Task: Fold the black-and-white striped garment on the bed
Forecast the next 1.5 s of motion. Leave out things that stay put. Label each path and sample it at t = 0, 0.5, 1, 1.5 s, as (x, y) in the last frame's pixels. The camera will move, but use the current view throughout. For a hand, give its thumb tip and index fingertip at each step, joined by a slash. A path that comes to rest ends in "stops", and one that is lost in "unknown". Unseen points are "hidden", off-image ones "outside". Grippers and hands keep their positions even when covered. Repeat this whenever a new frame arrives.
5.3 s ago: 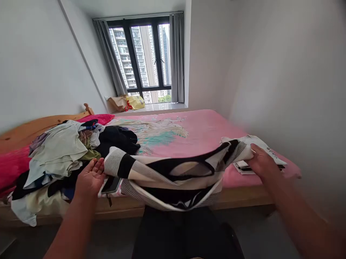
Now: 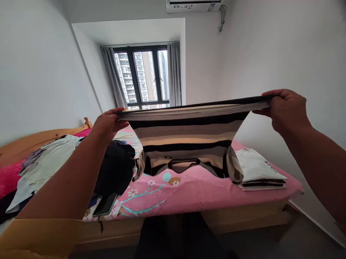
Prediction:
black-and-white striped shirt: (187, 137) (173, 182) (176, 192) (176, 190)
right hand: (271, 101)/(261, 96) (214, 231)/(205, 222) (202, 256)/(196, 248) (207, 252)/outside

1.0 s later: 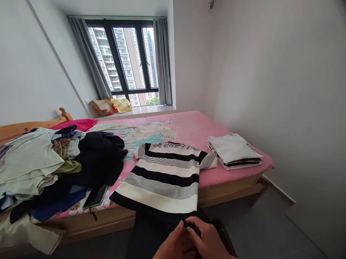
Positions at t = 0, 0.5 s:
left hand: (183, 219)/(190, 227) (191, 214)/(190, 219)
right hand: (189, 228)/(184, 223) (194, 223)/(194, 232)

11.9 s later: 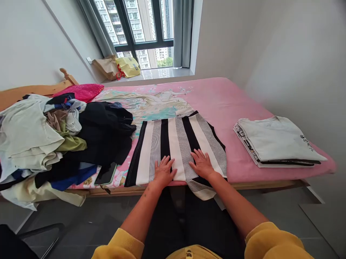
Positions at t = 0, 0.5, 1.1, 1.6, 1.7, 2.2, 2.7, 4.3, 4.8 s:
left hand: (172, 168)/(172, 159) (145, 182)/(140, 169) (136, 191)/(130, 187) (129, 191)/(129, 181) (129, 189)/(132, 180) (131, 185)/(133, 178) (130, 186)/(133, 179) (136, 153)/(135, 154) (134, 164)/(129, 169)
right hand: (193, 160)/(194, 151) (226, 165)/(228, 158) (218, 193)/(215, 188) (216, 208)/(215, 211) (215, 211)/(216, 217) (235, 199)/(229, 185) (215, 204)/(207, 200) (220, 134)/(217, 139) (219, 158)/(222, 161)

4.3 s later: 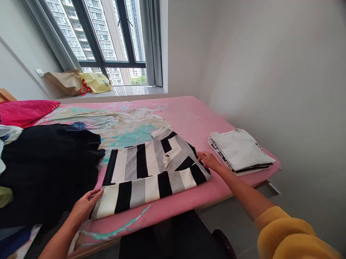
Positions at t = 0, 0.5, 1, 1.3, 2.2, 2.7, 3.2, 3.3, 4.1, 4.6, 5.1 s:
black-and-white striped shirt: (152, 173) (154, 173) (154, 179) (154, 181) (152, 177) stops
left hand: (105, 191)/(103, 190) (101, 210)/(93, 218) (98, 220)/(87, 232) (95, 222)/(89, 234) (175, 180)/(171, 170) (178, 184)/(176, 172) (178, 189)/(172, 173) (174, 195)/(168, 177) (107, 210)/(114, 193) (103, 222)/(93, 230) (101, 222)/(91, 231)
right hand: (199, 151)/(197, 156) (202, 177)/(205, 179) (207, 182)/(213, 183) (208, 183)/(213, 187) (192, 187)/(187, 178) (182, 185)/(180, 173) (184, 191)/(184, 174) (189, 197)/(186, 178) (212, 201)/(200, 190) (214, 200)/(200, 188) (213, 196)/(203, 189)

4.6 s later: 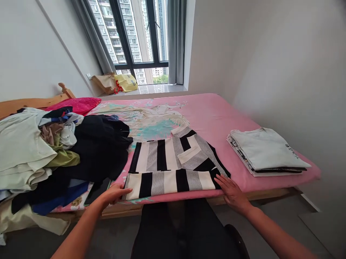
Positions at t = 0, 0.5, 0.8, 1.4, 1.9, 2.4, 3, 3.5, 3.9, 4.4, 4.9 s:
left hand: (133, 188)/(126, 193) (132, 187)/(125, 192) (132, 187)/(123, 193) (130, 187)/(125, 193) (161, 183)/(166, 176) (163, 173)/(163, 163) (145, 145)/(144, 141) (142, 145)/(144, 142) (140, 143)/(141, 144) (133, 156)/(136, 156) (133, 169)/(137, 170)
right hand: (228, 192)/(215, 179) (227, 188)/(217, 180) (231, 182)/(229, 180) (226, 178)/(232, 186) (198, 175)/(195, 170) (186, 163)/(186, 156) (185, 140)/(187, 134) unknown

